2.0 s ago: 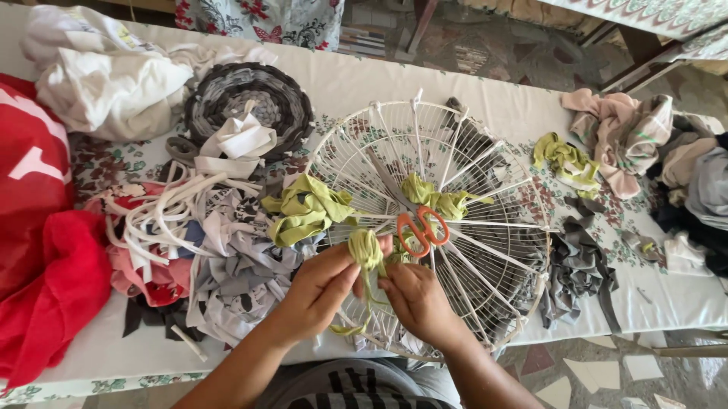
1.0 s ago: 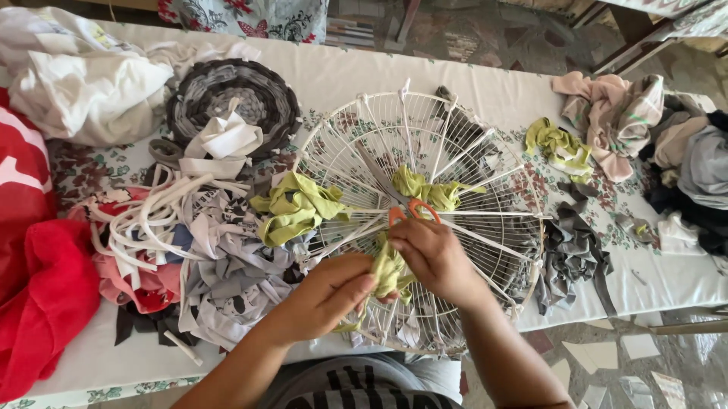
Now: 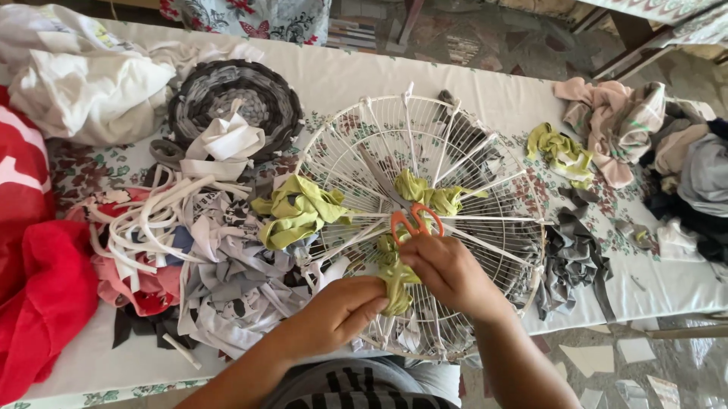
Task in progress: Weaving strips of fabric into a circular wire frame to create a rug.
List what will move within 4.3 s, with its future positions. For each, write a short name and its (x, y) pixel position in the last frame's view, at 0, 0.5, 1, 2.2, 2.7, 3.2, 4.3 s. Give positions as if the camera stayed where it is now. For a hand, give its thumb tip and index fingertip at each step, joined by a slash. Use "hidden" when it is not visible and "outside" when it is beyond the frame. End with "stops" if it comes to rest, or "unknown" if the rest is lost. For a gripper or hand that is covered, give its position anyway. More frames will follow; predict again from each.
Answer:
orange-handled scissors: (402, 204) (402, 204) (402, 204) (402, 204) (402, 204) (402, 204) (384, 227)
wound ball of green fabric strip: (395, 295) (403, 302) (382, 283) (378, 293) (385, 325) (419, 298) (431, 243)
left hand: (384, 305)/(382, 313) (391, 315)/(405, 314) (373, 304)/(379, 300) (361, 297)/(378, 307) (373, 335)/(373, 342) (356, 263)/(364, 261) (382, 257)/(383, 238)
right hand: (404, 258)/(402, 260) (406, 259)/(408, 265) (400, 288)/(402, 290) (391, 307)/(370, 272) (363, 348)/(371, 299) (409, 298)/(415, 282) (436, 245)/(436, 225)

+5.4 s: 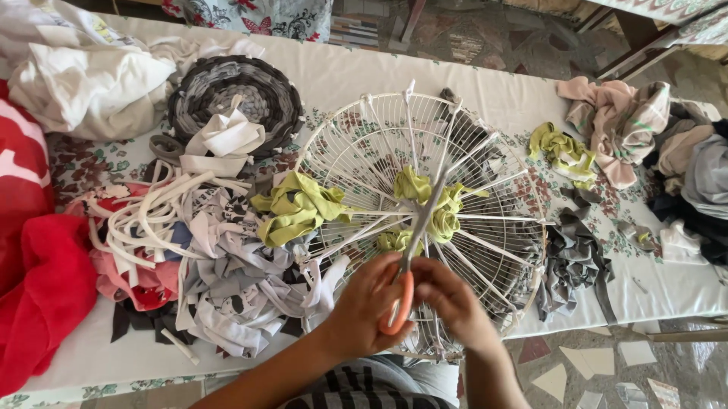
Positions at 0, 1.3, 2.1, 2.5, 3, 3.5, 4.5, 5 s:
orange-handled scissors: (409, 259) (384, 256) (392, 227) stops
loose bunch of green fabric strips: (299, 208) (318, 201) (366, 278) (390, 279) (398, 285) (405, 277) (392, 281) (398, 289)
left hand: (415, 322)/(415, 278) (314, 206)/(315, 194) (366, 281)/(366, 261) (368, 287)/(363, 281) (409, 281)/(410, 268) (412, 276)/(407, 267) (392, 269)/(398, 252) (389, 276)/(397, 259)
right hand: (419, 291)/(402, 272) (383, 296)/(389, 258) (388, 289)/(385, 259) (426, 273)/(427, 276) (422, 285)/(418, 280) (418, 285)/(415, 252) (406, 297)/(409, 281) (393, 293)/(403, 267)

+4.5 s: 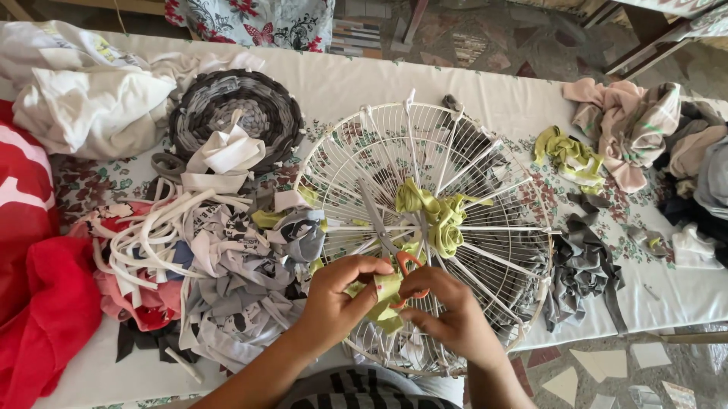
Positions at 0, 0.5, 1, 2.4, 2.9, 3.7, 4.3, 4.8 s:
orange-handled scissors: (389, 247) (389, 247) (389, 247) (389, 247) (390, 244) (400, 286) (401, 291) (402, 251)
loose bunch of green fabric strips: (382, 301) (388, 309) (387, 305) (385, 301) (363, 298) (349, 297) stops
left hand: (384, 286)/(389, 270) (381, 293)/(388, 277) (389, 298)/(392, 283) (393, 293)/(401, 290) (374, 268)/(377, 257) (352, 266)/(360, 257) (350, 267)/(358, 265) (353, 280)/(363, 248)
right hand: (398, 315)/(402, 299) (386, 311)/(395, 285) (411, 290)/(405, 281) (402, 285)/(402, 280) (397, 277)/(397, 242) (414, 330)/(404, 275) (401, 329)/(400, 287) (416, 275)/(418, 255)

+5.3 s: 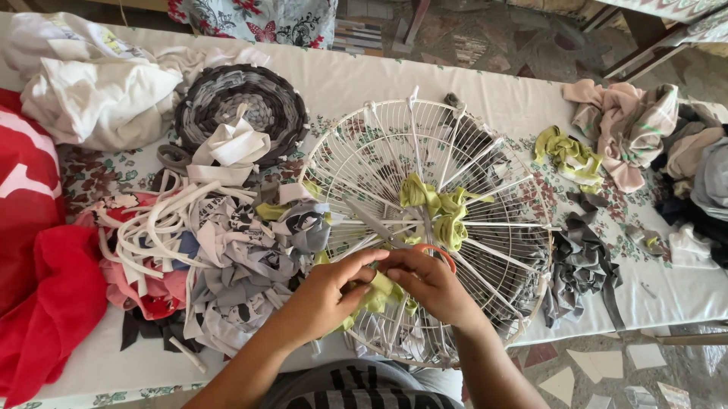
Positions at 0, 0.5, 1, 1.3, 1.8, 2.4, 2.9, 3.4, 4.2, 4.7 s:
loose bunch of green fabric strips: (371, 293) (373, 292) (374, 297) (385, 297) (385, 296) (393, 297) (389, 297) (393, 299) (393, 300) (387, 299)
left hand: (371, 297)/(385, 253) (361, 298)/(382, 253) (373, 285)/(376, 277) (384, 301)/(388, 285) (386, 283)/(391, 276) (397, 287)/(406, 268) (393, 277)/(397, 273) (390, 285)/(402, 266) (393, 282)/(405, 263) (392, 279)/(402, 265)
right hand: (393, 277)/(380, 263) (390, 288)/(393, 280) (391, 286)/(390, 265) (414, 269)/(416, 258) (398, 302)/(396, 262) (413, 279)/(403, 275) (402, 296)/(407, 274) (399, 279)/(399, 273) (405, 280)/(410, 260) (401, 277)/(404, 274)

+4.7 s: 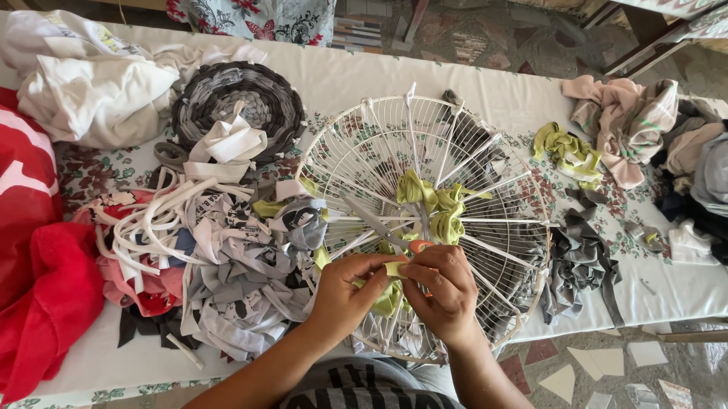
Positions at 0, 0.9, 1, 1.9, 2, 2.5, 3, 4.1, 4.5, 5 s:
orange-handled scissors: (400, 243) (400, 243) (400, 243) (400, 243) (400, 243) (398, 243) (414, 271) (402, 277) stops
loose bunch of green fabric strips: (387, 295) (387, 297) (387, 297) (392, 297) (390, 297) (365, 295) (357, 293) (353, 294) stops
left hand: (392, 275)/(402, 261) (389, 276)/(397, 266) (386, 275)/(394, 268) (397, 286)/(399, 278) (394, 284)/(397, 276) (372, 262)/(372, 255) (364, 264)/(366, 257) (352, 264)/(356, 250) (352, 259)/(351, 255) (349, 256)/(354, 241)
right hand: (401, 273)/(404, 270) (403, 270)/(400, 264) (399, 279)/(400, 264) (407, 283)/(413, 282) (424, 271)/(420, 272) (414, 275)/(405, 244) (426, 318)/(421, 264) (417, 304)/(409, 271) (404, 309)/(404, 270) (401, 305)/(403, 274)

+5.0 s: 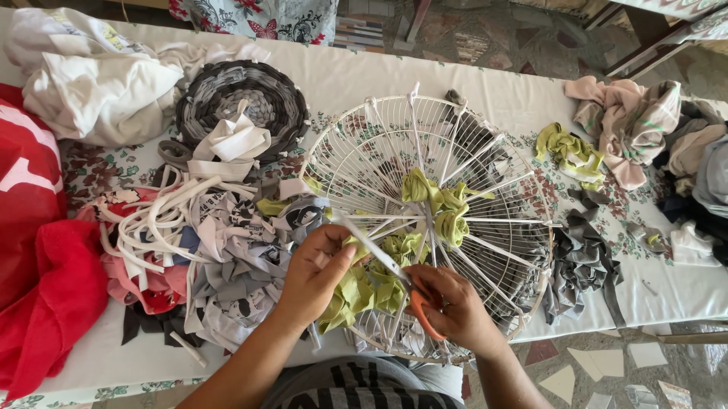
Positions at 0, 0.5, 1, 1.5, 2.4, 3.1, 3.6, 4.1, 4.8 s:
orange-handled scissors: (400, 275) (401, 247) (406, 242) (406, 242) (420, 248) (407, 275) (408, 273) (418, 257) (413, 231)
loose bunch of green fabric strips: (354, 293) (361, 292) (384, 291) (395, 285) (353, 289) (352, 289) (353, 289) (355, 293) (375, 295)
left hand: (352, 255)/(357, 240) (365, 266)/(363, 271) (389, 287)/(389, 288) (397, 303)/(388, 305) (360, 252)/(364, 246) (352, 245)/(358, 242) (353, 245)/(356, 243) (367, 262)/(375, 252) (375, 279)/(386, 267)
right hand: (403, 305)/(405, 274) (417, 269)/(421, 251) (412, 274)/(406, 277) (425, 272)/(423, 279) (435, 280)/(429, 245) (422, 329)/(407, 267) (420, 319)/(408, 272) (412, 302)/(412, 247) (391, 276)/(402, 230)

